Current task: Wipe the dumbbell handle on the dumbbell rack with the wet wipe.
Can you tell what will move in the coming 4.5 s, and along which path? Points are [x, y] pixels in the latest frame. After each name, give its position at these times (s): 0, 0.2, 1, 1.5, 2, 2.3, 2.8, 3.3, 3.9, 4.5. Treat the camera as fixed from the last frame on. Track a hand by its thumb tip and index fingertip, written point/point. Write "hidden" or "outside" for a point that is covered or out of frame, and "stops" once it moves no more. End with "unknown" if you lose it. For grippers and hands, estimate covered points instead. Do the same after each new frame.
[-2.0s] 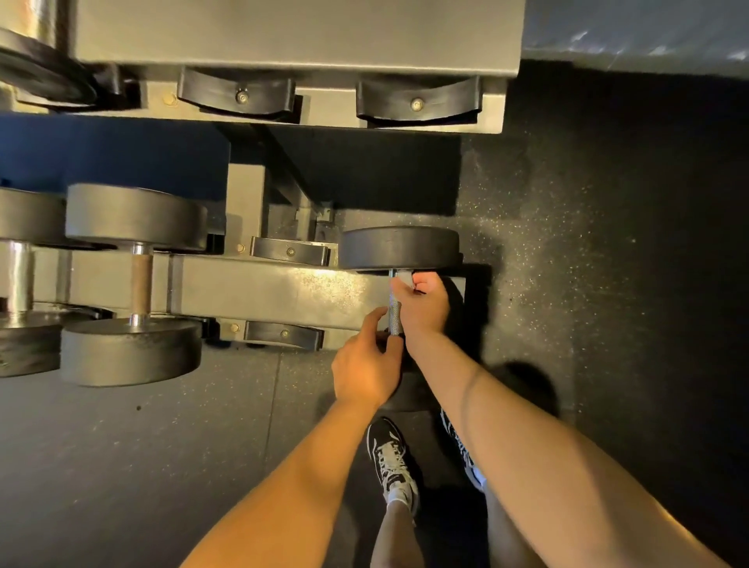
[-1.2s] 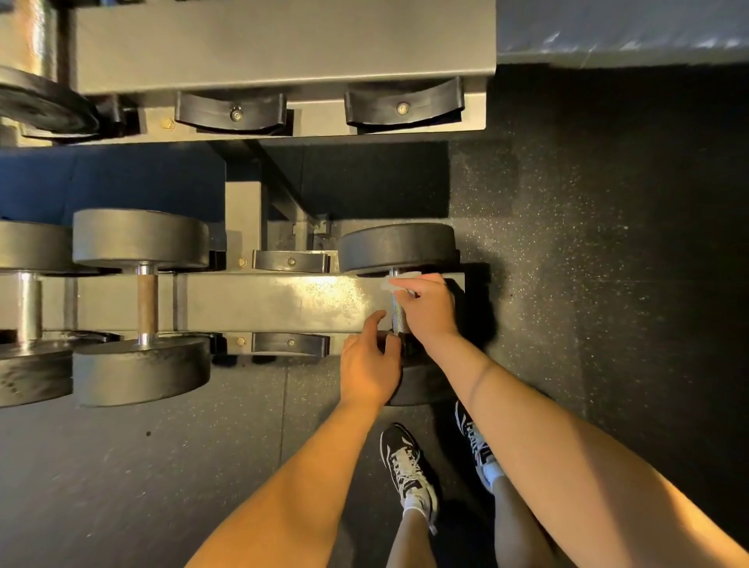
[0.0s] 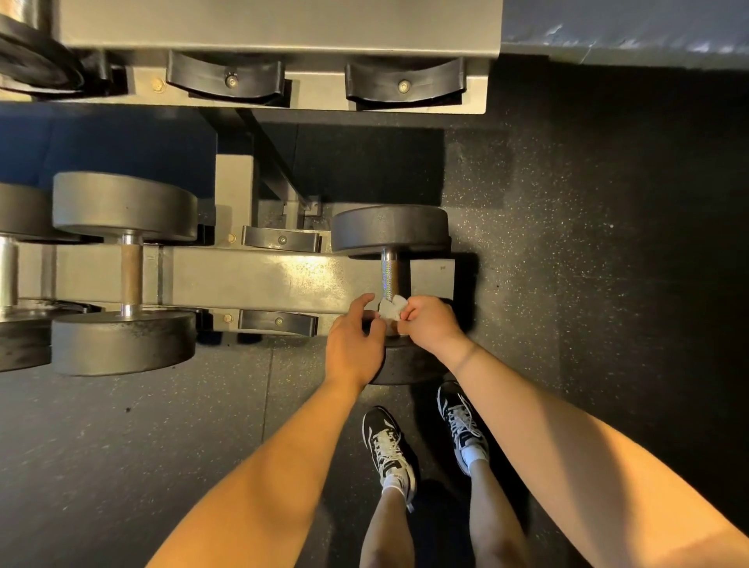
white wet wipe: [392, 308] [388, 303] [373, 265] [386, 281] [392, 284] [389, 266] [398, 325] [390, 319] [390, 285] [391, 271]
left hand: [378, 319]/[372, 293] [378, 319]/[373, 293] [376, 268]/[380, 266] [379, 293]/[381, 283] [389, 288]/[400, 293] [388, 270]/[399, 269] [394, 322]/[406, 323] [392, 318]/[397, 299] [379, 322]/[388, 318] [375, 318]/[383, 313]
right hand: [398, 328]/[400, 324] [389, 315]/[397, 304] [402, 297]/[402, 285] [403, 300]/[408, 282] [405, 300]/[409, 282] [418, 298]/[415, 284] [419, 306]/[409, 296] [398, 302]/[390, 295] [400, 271]/[388, 261] [399, 267]/[389, 259]

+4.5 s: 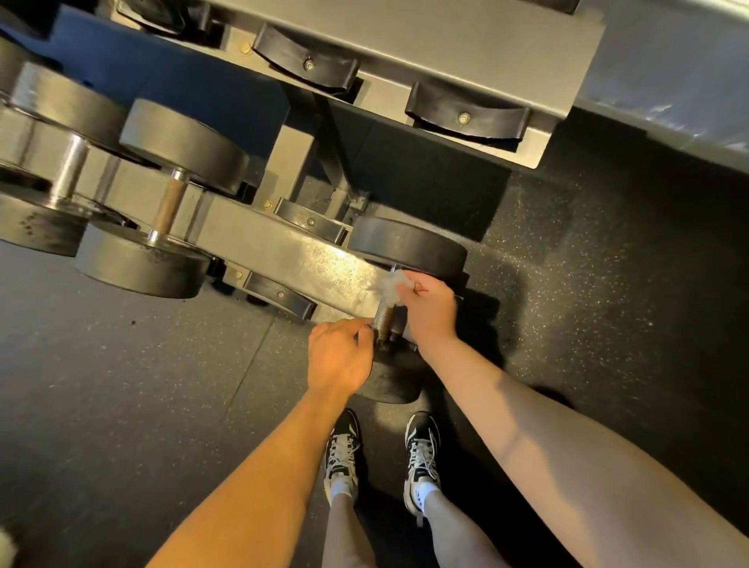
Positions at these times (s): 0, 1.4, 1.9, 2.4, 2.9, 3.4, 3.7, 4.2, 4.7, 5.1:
white wet wipe: [393, 287] [383, 311] [324, 321] [76, 281] [16, 93] outside outside outside outside outside
left hand: [360, 325]/[373, 324] [362, 321]/[368, 317] [320, 334]/[325, 316] [59, 287]/[77, 276] outside outside outside outside outside outside
right hand: [403, 286]/[396, 275] [393, 314]/[396, 310] [327, 327]/[331, 308] [48, 303]/[84, 279] [28, 79]/[34, 68] outside outside outside outside outside

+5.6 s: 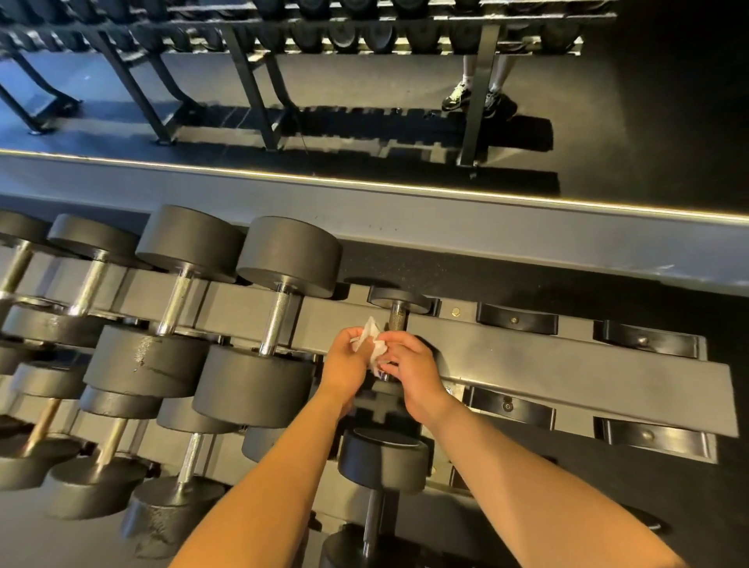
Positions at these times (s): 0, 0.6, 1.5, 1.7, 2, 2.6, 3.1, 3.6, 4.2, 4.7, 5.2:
white wet wipe: [371, 343] [393, 316] [391, 345] [392, 346] [395, 336] [399, 350] [403, 335] [391, 351] [387, 359] [390, 353] [409, 319]
left hand: [372, 338]/[371, 333] [393, 319]/[402, 308] [393, 353]/[403, 344] [388, 345]/[398, 344] [392, 345]/[399, 336] [396, 362]/[404, 348] [384, 353]/[390, 336] [374, 348]/[380, 335] [364, 351]/[378, 362] [363, 354]/[375, 351] [388, 345]/[389, 336]
right hand: [389, 348]/[377, 339] [399, 331]/[399, 312] [404, 350]/[406, 329] [404, 361]/[403, 341] [406, 360]/[407, 342] [411, 354]/[415, 347] [409, 334]/[404, 321] [396, 356]/[385, 350] [388, 363]/[383, 370] [388, 365]/[381, 359] [406, 322]/[397, 316]

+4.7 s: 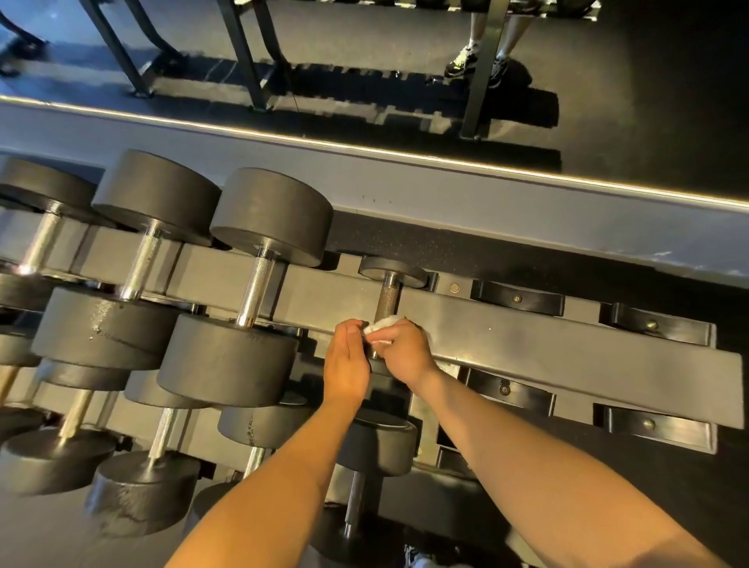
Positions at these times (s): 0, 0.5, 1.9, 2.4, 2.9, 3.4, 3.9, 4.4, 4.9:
white wet wipe: [383, 329] [405, 293] [388, 287] [390, 302] [383, 324] [391, 309] [390, 327] [385, 296] [382, 325]
left hand: [353, 329]/[366, 326] [381, 321]/[381, 311] [371, 323]/[374, 313] [360, 324]/[374, 334] [357, 333]/[367, 324] [375, 325]/[387, 321] [371, 328]/[372, 312] [370, 328]/[370, 313] [362, 333]/[362, 315]
right hand: [380, 343]/[372, 336] [401, 296]/[392, 289] [395, 297]/[388, 281] [393, 322]/[376, 307] [383, 352]/[368, 339] [402, 306]/[399, 295] [395, 325]/[388, 329] [386, 300]/[390, 283] [380, 338]/[374, 333]

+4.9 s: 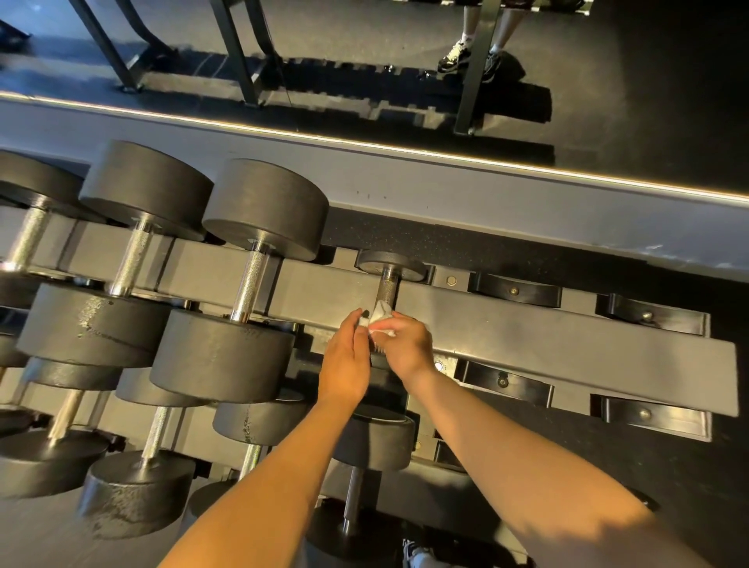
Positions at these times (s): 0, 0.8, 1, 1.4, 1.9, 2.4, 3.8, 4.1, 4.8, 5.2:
white wet wipe: [379, 319] [391, 294] [385, 282] [381, 309] [381, 317] [389, 315] [321, 546] outside [320, 534] [321, 506]
left hand: [360, 326]/[359, 309] [366, 321]/[373, 314] [364, 322]/[369, 312] [360, 325]/[364, 313] [359, 327]/[365, 319] [368, 330]/[371, 321] [309, 542]/[315, 542] outside/[306, 547] [309, 522]/[311, 498] [318, 500]/[322, 487]
right hand: [378, 331]/[372, 326] [390, 301]/[391, 292] [388, 288]/[382, 278] [389, 322]/[375, 319] [395, 336]/[373, 332] [400, 327]/[379, 323] outside/[346, 527] outside [345, 536]/[337, 532] [363, 513]/[355, 502]

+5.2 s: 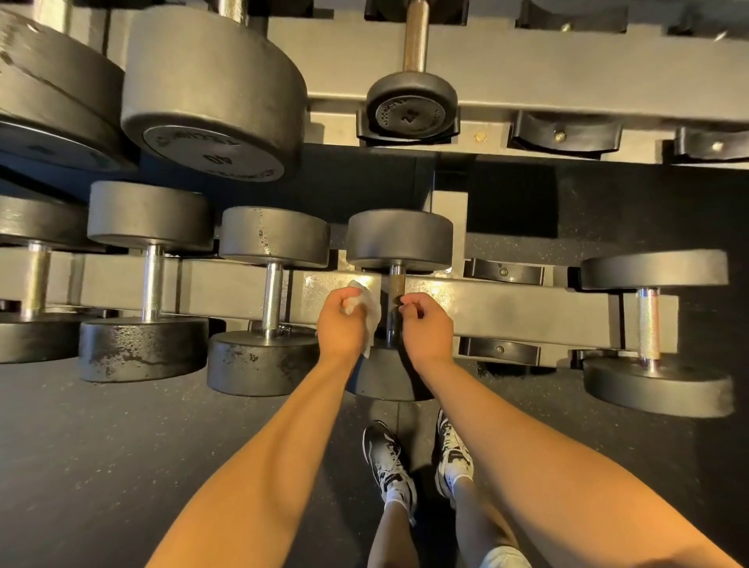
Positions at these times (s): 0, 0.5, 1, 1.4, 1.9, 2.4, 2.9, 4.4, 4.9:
white wet wipe: [364, 310] [388, 291] [391, 293] [395, 293] [398, 299] [399, 294] [403, 286] [391, 325] [392, 314]
left hand: [360, 304]/[361, 292] [388, 291]/[390, 277] [387, 286]/[391, 286] [394, 294]/[403, 298] [389, 306]/[397, 304] [393, 309]/[390, 304] [391, 298]/[398, 292] [386, 329]/[395, 336] [387, 318]/[385, 301]

